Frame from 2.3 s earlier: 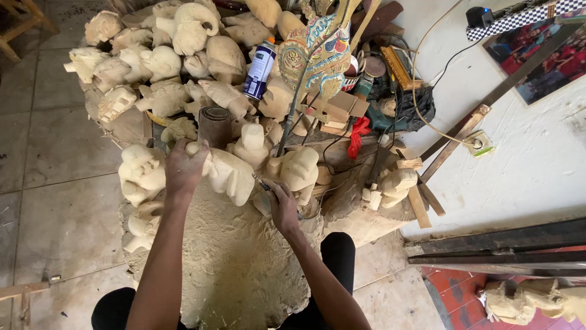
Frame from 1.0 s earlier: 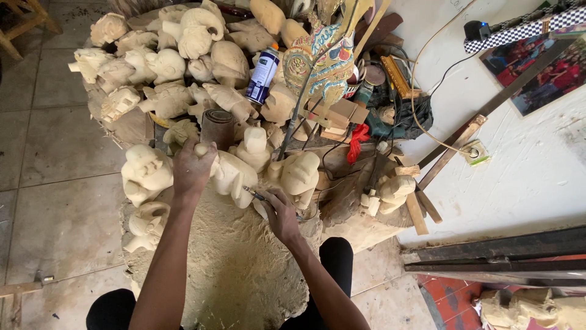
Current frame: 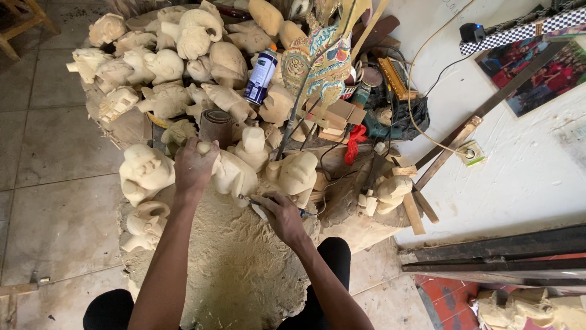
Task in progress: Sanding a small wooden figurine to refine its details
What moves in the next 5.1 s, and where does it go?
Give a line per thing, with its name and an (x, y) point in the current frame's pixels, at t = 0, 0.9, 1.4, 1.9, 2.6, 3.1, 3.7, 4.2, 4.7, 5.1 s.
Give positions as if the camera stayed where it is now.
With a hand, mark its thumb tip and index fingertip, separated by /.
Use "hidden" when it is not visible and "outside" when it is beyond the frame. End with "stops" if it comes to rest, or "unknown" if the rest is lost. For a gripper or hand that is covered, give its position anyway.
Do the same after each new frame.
pen-shaped rotary sanding tool: (260, 204) (260, 203) (264, 202) (262, 186) (257, 189) (259, 191) (260, 200) (261, 184) (259, 191) (259, 192)
right hand: (259, 205)/(254, 197) (259, 206)/(255, 198) (264, 203)/(260, 195) (262, 190)/(258, 179) (256, 191)/(254, 181) (257, 191)/(253, 184) (259, 199)/(249, 190) (260, 187)/(258, 178) (257, 191)/(254, 182) (257, 193)/(253, 186)

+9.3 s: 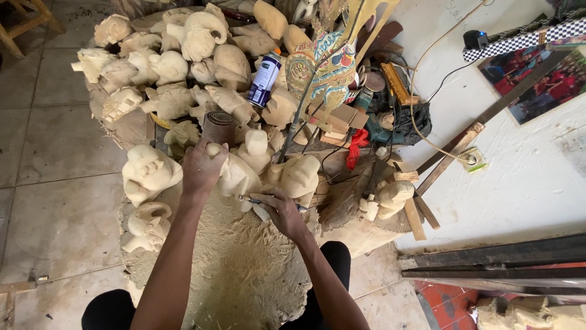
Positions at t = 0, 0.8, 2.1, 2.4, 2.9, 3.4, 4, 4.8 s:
pale carved wooden figurine: (235, 175) (235, 176) (238, 187) stops
pen-shaped rotary sanding tool: (260, 202) (265, 190) (272, 192) (273, 195) (269, 193) (268, 194) (270, 199) (269, 201)
left hand: (230, 146)/(216, 150) (233, 146)/(218, 150) (240, 175)/(230, 149) (243, 178)/(232, 156) (254, 177)/(244, 160) stops
right hand: (258, 202)/(252, 194) (264, 192)/(259, 181) (272, 194)/(270, 185) (268, 196)/(267, 188) (264, 196)/(262, 190) (266, 198)/(264, 193) (270, 202)/(268, 198) (265, 202)/(264, 199)

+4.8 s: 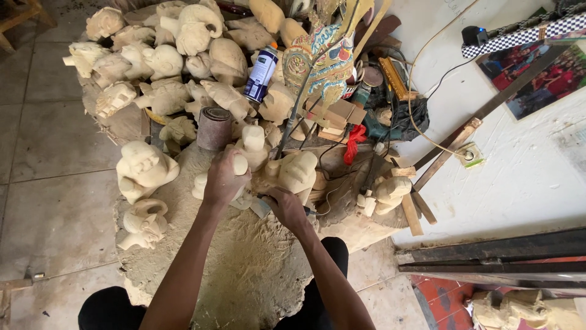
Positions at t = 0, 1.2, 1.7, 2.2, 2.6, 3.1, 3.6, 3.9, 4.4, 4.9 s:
pen-shaped rotary sanding tool: (266, 197) (265, 200) (267, 201) (267, 193) (267, 198) (262, 205) (262, 211) (264, 206) (265, 201) (264, 198)
left hand: (250, 174)/(240, 155) (249, 173)/(240, 156) (249, 172)/(240, 156) (250, 172)/(240, 155) (250, 173)/(240, 155) (250, 171)/(241, 154) (247, 179)/(244, 150) (245, 168)/(235, 142) (249, 162)/(240, 143) (247, 157)/(239, 140)
right hand: (261, 199)/(261, 196) (259, 199)/(259, 197) (261, 202)/(263, 201) (261, 195)/(261, 191) (261, 199)/(262, 197) (259, 207)/(259, 206) (254, 210)/(253, 203) (256, 205)/(257, 197) (259, 199)/(257, 190) (261, 201)/(259, 191)

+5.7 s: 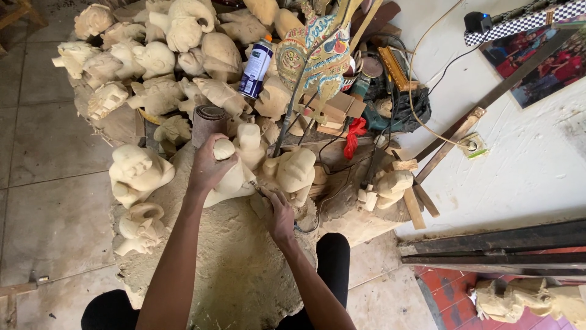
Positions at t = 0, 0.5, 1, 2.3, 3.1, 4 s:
left hand: (236, 156)/(228, 139) (235, 160)/(226, 143) (229, 155)/(219, 139) (230, 150)/(218, 136) (229, 150)/(218, 136) (225, 146)/(215, 133)

